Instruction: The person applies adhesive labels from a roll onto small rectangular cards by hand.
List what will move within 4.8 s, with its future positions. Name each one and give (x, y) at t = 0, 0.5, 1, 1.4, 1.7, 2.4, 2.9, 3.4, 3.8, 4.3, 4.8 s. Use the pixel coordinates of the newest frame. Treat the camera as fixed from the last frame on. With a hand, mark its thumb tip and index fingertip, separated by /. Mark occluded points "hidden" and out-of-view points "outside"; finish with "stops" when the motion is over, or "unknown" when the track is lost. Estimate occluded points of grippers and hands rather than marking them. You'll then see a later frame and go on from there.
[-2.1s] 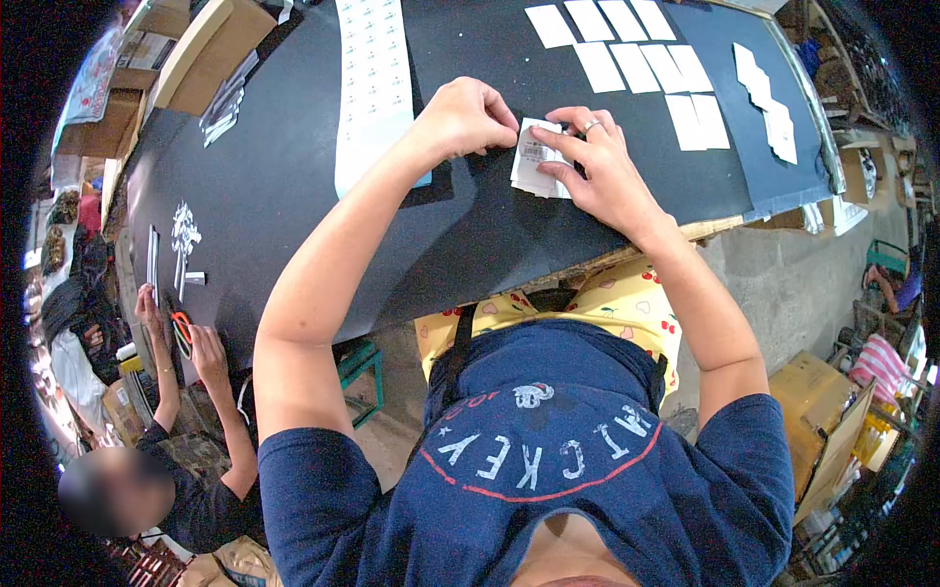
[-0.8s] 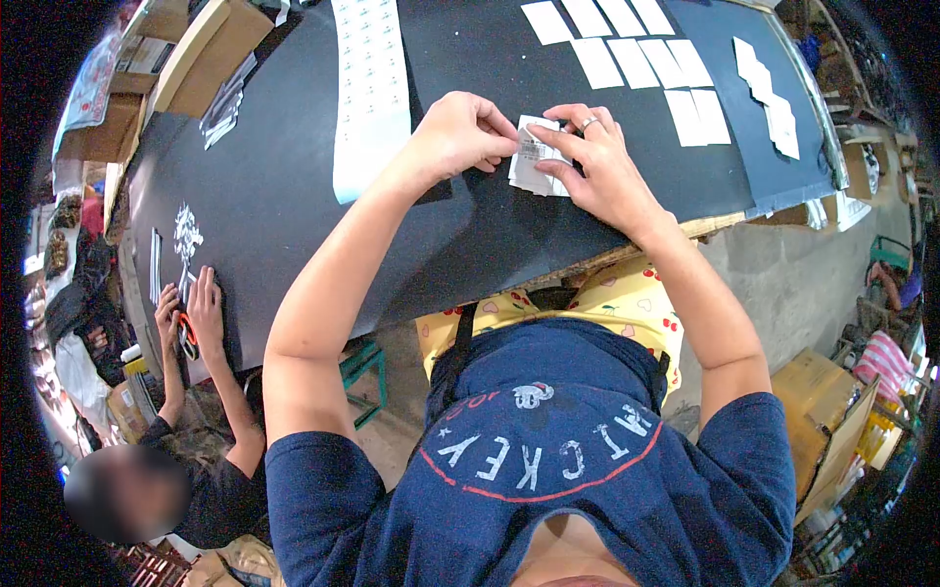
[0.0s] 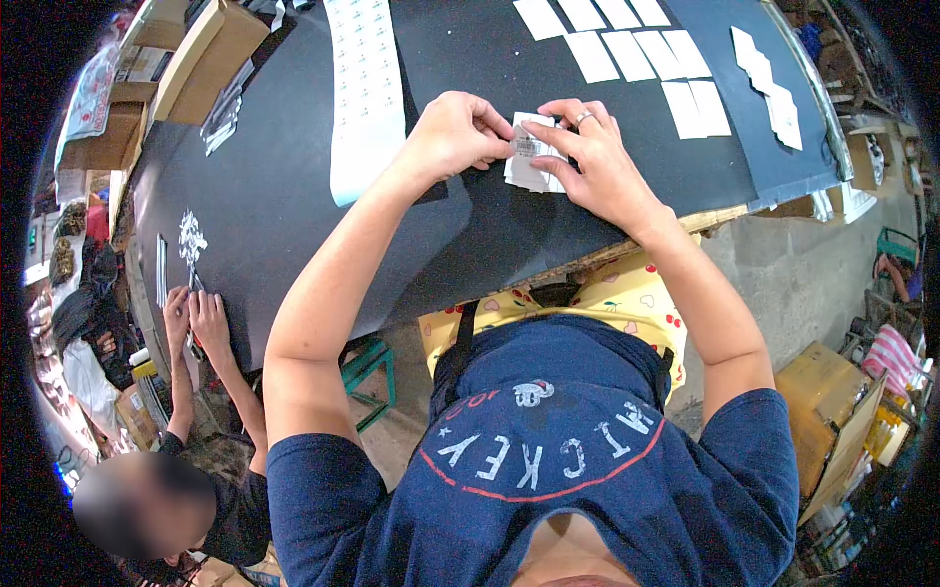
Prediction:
left hand: (512, 148)/(502, 139) (509, 148)/(501, 137) (509, 153)/(512, 131) (504, 162)/(516, 139) (514, 187)/(509, 146) (529, 213)/(508, 138) (532, 207)/(511, 138) (526, 194)/(498, 144) (520, 180)/(511, 141) (528, 186)/(525, 143) (533, 158)/(538, 115)

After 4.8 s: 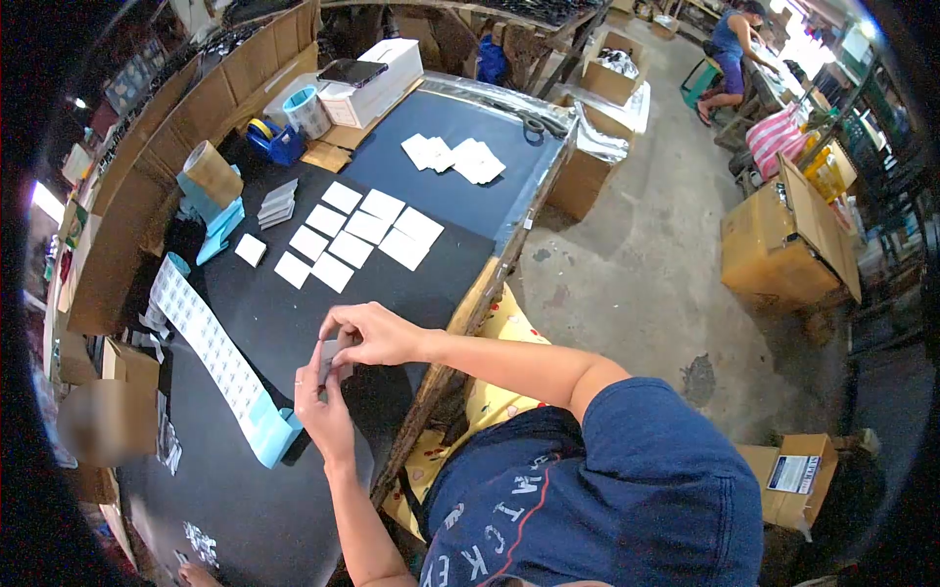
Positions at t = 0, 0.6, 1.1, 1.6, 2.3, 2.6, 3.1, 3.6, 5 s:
stack of white barcode cards: (329, 360) (349, 348) (348, 354) (338, 351) (443, 106) hidden hidden hidden hidden
barcode label strip with blue backing: (213, 352) (213, 352) (213, 352) (213, 352) (213, 352) (219, 385) (198, 369) (207, 369) (206, 374)
left hand: (330, 371)/(314, 346) (342, 361)/(329, 328) (345, 367)/(307, 337) (339, 363)/(322, 337) (233, 457)/(215, 448) (249, 443)/(240, 437) (244, 418)/(216, 393) (252, 420)/(225, 398) (253, 411)/(243, 399)
right hand: (338, 365)/(333, 342) (350, 334)/(345, 333) (361, 352)/(350, 343) (347, 332)/(339, 321) (437, 123)/(454, 96) (325, 274)/(320, 230) (265, 409)/(251, 379) (278, 398)/(255, 373) (240, 414)/(233, 414)

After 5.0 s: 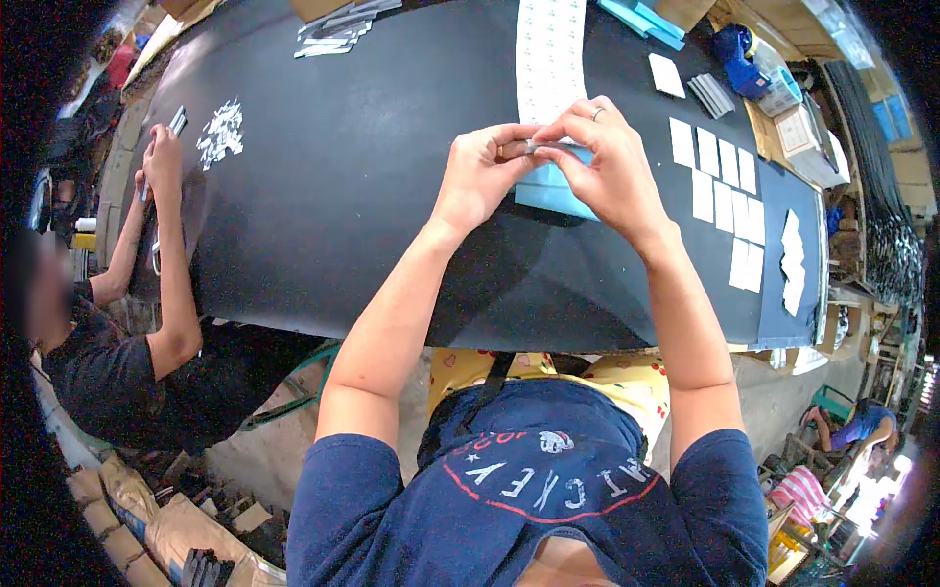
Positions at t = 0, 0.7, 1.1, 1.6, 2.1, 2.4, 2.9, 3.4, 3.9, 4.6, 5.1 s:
barcode label strip with blue backing: (551, 70) (545, 67) (574, 76) (577, 74) (573, 67) (573, 70) (567, 93) (562, 94) (557, 101) (541, 56) (537, 62)
white rectangular card: (739, 264) (739, 264) (739, 264) (739, 264) (739, 264) (739, 266) (673, 278) (671, 274) stops
small barcode sticker: (529, 147) (536, 149) (671, 218) (744, 267) (739, 262) (739, 263) (672, 277) (668, 274) (668, 271) hidden hidden
left hand: (539, 157)/(539, 133) (544, 180)/(542, 117) (539, 180)/(529, 111) (491, 118)/(498, 99) (473, 117)/(481, 96) (477, 119)/(484, 93) (517, 159)/(520, 109) (516, 151)/(518, 107) (522, 152)/(525, 111) (525, 142)/(534, 111) (530, 158)/(537, 119)
right hand: (552, 152)/(549, 141) (567, 171)/(553, 152) (688, 222)/(688, 209) (748, 267)/(747, 260) (743, 262)/(741, 253) (740, 261)/(740, 254) (678, 279)/(679, 271) (675, 276)/(682, 244) (666, 323)/(660, 263) (668, 331)/(655, 274) (664, 320)/(648, 273)

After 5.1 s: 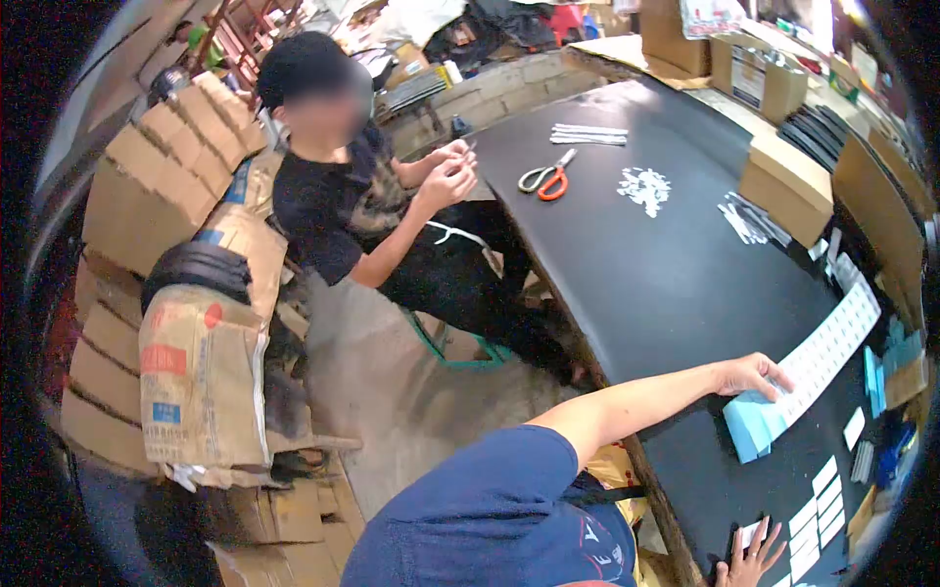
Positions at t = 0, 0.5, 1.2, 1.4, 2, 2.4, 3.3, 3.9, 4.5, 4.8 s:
barcode label strip with blue backing: (815, 360) (815, 368) (823, 380) (826, 379) (823, 378) (823, 375) stops
left hand: (773, 403)/(791, 389) (773, 410)/(786, 399) (782, 426)/(811, 390) (785, 422)/(812, 391) (787, 421)/(804, 405) (787, 416)/(799, 402) (789, 405)/(792, 400) (784, 416)/(792, 410) stops
right hand: (720, 559)/(742, 526) (731, 541)/(769, 514) (799, 426)/(822, 408) (794, 430)/(813, 412) (792, 429)/(803, 419) (791, 424)/(798, 420) (796, 419)/(796, 417) (794, 428)/(809, 411) (792, 437)/(799, 424) (790, 443)/(800, 424)

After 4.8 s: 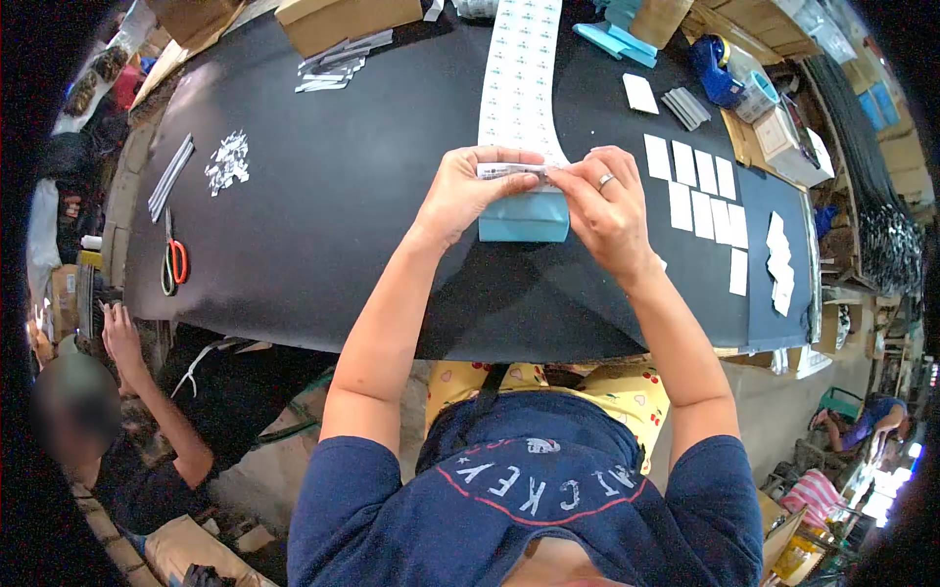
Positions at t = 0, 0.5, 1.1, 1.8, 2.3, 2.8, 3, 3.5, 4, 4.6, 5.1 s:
barcode label strip with blue backing: (517, 100) (506, 103) (506, 106) (507, 111) (536, 113) (539, 104) (542, 106) (539, 107) (536, 126) (532, 132) (530, 133)
white rectangular card: (739, 271) (739, 271) (739, 271) (739, 271) (739, 271) (739, 271) (739, 271) (738, 274) (669, 278) (648, 273) (653, 273)
small barcode sticker: (555, 176) (559, 172) (561, 178) (572, 193) (746, 267) (742, 275) (740, 275) (738, 273) (669, 278) (649, 273) (653, 273)
left hand: (535, 184)/(537, 163) (537, 201)/(538, 155) (534, 204)/(536, 156) (529, 201)/(531, 157) (517, 182)/(519, 156) (501, 174)/(499, 153) (505, 175)/(502, 154) (502, 176)/(498, 155) (512, 186)/(514, 159) stops
right hand: (571, 196)/(558, 171) (577, 192)/(564, 174) (577, 201)/(566, 180) (589, 221)/(573, 200) (752, 267)/(749, 259) (748, 274)/(745, 268) (746, 274)/(743, 268) (741, 274)/(740, 268) (675, 277)/(675, 268) (652, 275)/(653, 265) (662, 278)/(673, 235)

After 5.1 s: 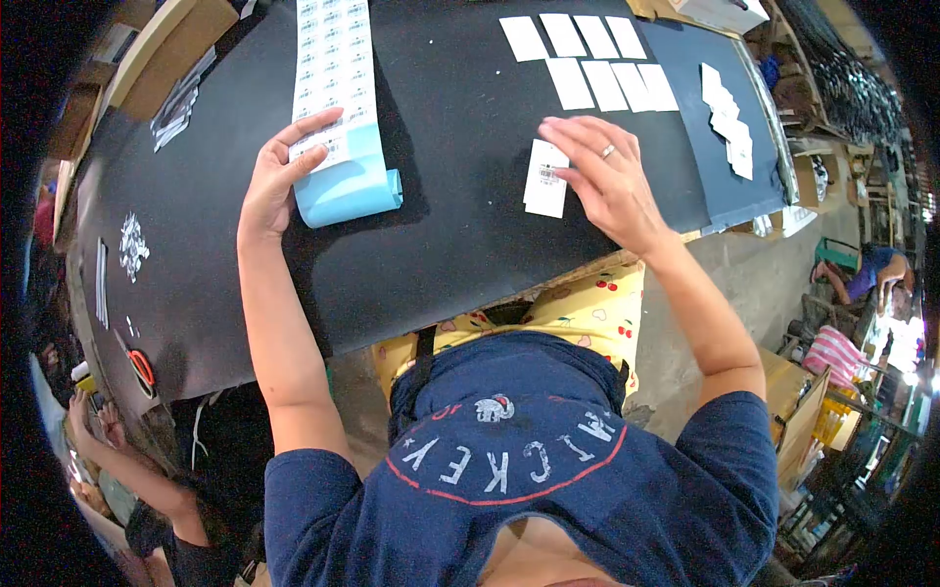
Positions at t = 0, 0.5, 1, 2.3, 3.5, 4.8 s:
barcode label strip with blue backing: (335, 82) (339, 88) (335, 74) (323, 53) (347, 38) (280, 60)
left hand: (329, 151)/(336, 115) (337, 167)/(339, 109) (334, 145)/(328, 100) (349, 137)/(327, 83) (333, 131)/(330, 120) (331, 128)/(333, 118)
right hand: (562, 176)/(553, 120) (565, 242)/(530, 173) (563, 244)/(526, 187) (354, 114)/(352, 67) (369, 122)/(371, 105) (353, 114)/(358, 111)

